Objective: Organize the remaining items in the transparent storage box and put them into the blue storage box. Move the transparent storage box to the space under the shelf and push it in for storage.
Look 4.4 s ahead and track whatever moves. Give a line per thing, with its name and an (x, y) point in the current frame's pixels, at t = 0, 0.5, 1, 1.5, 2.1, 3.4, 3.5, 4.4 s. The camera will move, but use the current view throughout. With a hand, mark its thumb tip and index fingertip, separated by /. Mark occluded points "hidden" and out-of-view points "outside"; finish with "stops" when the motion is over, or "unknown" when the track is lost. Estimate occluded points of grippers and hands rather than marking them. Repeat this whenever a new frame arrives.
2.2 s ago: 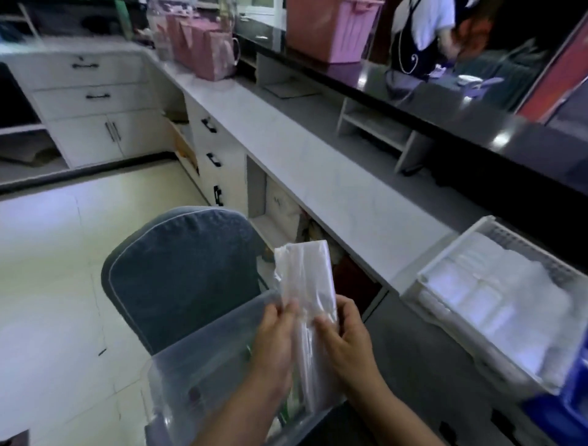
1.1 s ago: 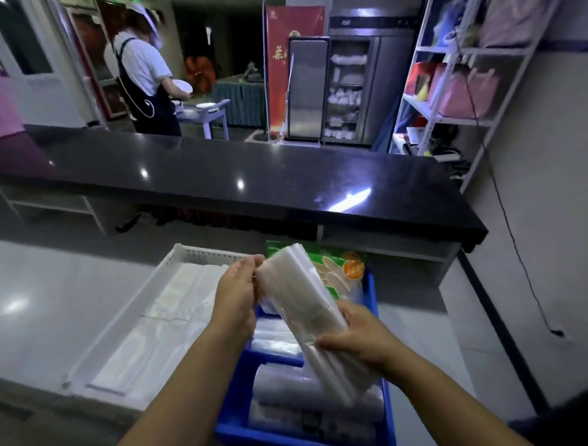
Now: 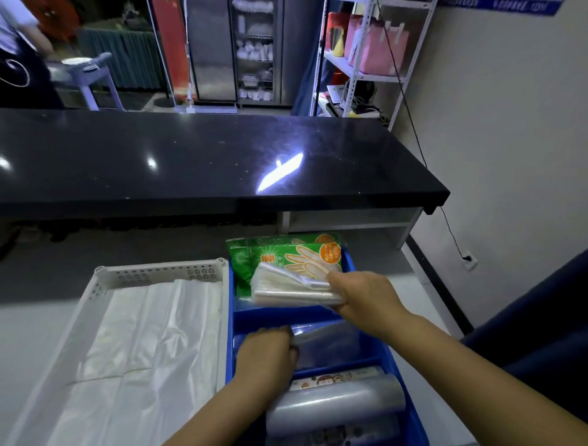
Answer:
folded bundle of clear plastic bags: (299, 286) (289, 334) (293, 328) (302, 319) (297, 325) stops
left hand: (294, 342)/(291, 339) (285, 354)/(288, 351) (278, 378)/(261, 350) (259, 348)/(262, 334) (235, 376)/(242, 363) unknown
right hand: (326, 307)/(330, 288) (316, 343)/(308, 327) (306, 330)/(306, 324) (326, 322)/(323, 300) (339, 325)/(336, 313) outside outside outside

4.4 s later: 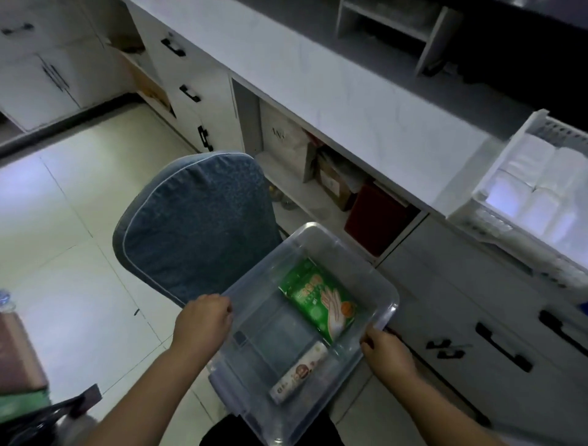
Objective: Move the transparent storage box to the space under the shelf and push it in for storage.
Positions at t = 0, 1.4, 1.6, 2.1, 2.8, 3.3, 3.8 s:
transparent storage box: (299, 336) (358, 435) outside outside outside outside outside
left hand: (228, 306)/(229, 306) (342, 343)/(339, 340) (410, 423)/(409, 420) outside outside outside outside
right hand: (365, 343)/(366, 348) outside outside outside unknown

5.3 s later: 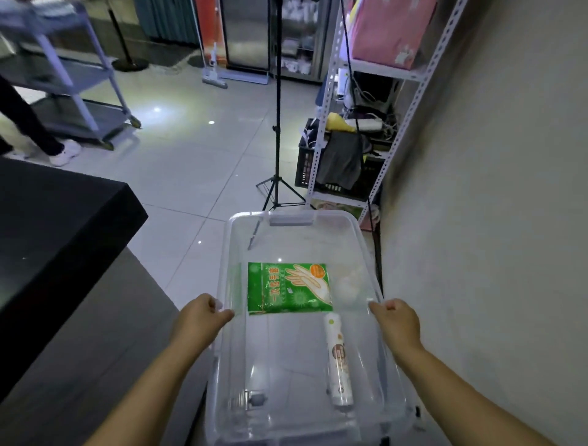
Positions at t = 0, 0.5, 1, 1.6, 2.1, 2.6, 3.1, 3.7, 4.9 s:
transparent storage box: (303, 326) (272, 219) (242, 171) (184, 137) (124, 102) (156, 76) (187, 54) (225, 42) (279, 115)
left hand: (231, 311)/(218, 313) (215, 215)/(210, 218) (191, 172)/(188, 173) (137, 144)/(133, 145) (77, 103)/(74, 104) (121, 70)/(118, 73) (160, 48)/(156, 47) (210, 34)/(206, 36) (265, 113)/(264, 112)
right hand: (371, 303)/(379, 315) (325, 201)/(332, 206) (281, 151)/(286, 155) (211, 117)/(216, 118) (159, 90)/(164, 90) (187, 72)/(190, 70) (215, 53)/(217, 56) (248, 48)/(247, 49) (294, 119)/(294, 121)

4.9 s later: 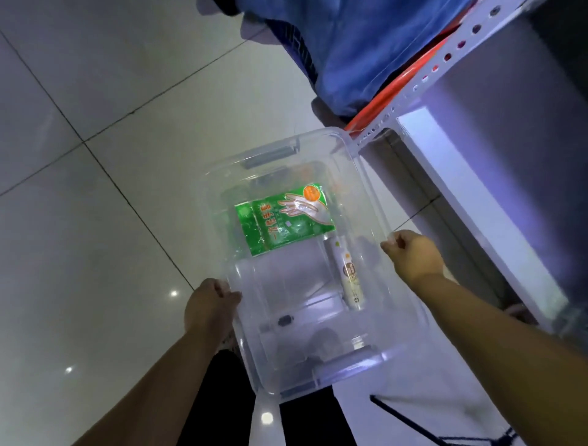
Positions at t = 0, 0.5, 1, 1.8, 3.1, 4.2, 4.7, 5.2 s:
transparent storage box: (308, 267) (304, 243) (314, 248) (314, 248) (314, 248) (314, 248) (318, 249) (337, 246)
transparent box lid: outside outside outside outside (376, 257) (312, 230) (314, 231) (333, 231)
left hand: (236, 293)/(228, 295) (266, 291)/(258, 292) (315, 245)/(313, 227) (481, 302)/(496, 291) (305, 393)/(361, 381) (235, 306)/(259, 304) (246, 252)/(270, 230) (269, 222)/(265, 183)
right hand: (384, 239)/(389, 247) (382, 219)/(383, 216) (470, 263)/(464, 253) outside outside (353, 371)/(351, 361) (352, 342)/(353, 349) (396, 326)/(399, 337)

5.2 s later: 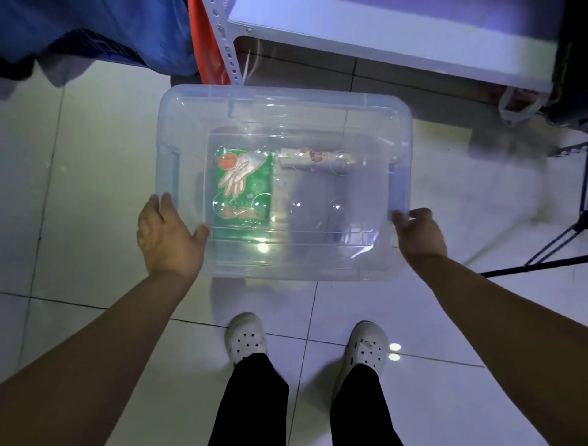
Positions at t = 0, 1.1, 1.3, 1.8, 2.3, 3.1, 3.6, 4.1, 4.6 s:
transparent storage box: (285, 189) (283, 187) (286, 185) (299, 216) (515, 153) outside outside outside outside
transparent box lid: (285, 177) (283, 179) (286, 178) (298, 207) (484, 135) outside outside outside outside
left hand: (202, 225)/(163, 195) (187, 186)/(160, 190) (177, 186)/(162, 181) (166, 200)/(154, 213) outside/(148, 42) outside (343, 5)/outside outside outside
right hand: (398, 210)/(411, 216) (397, 199)/(409, 197) (394, 198)/(408, 193) (426, 216)/(428, 224) outside outside outside outside outside

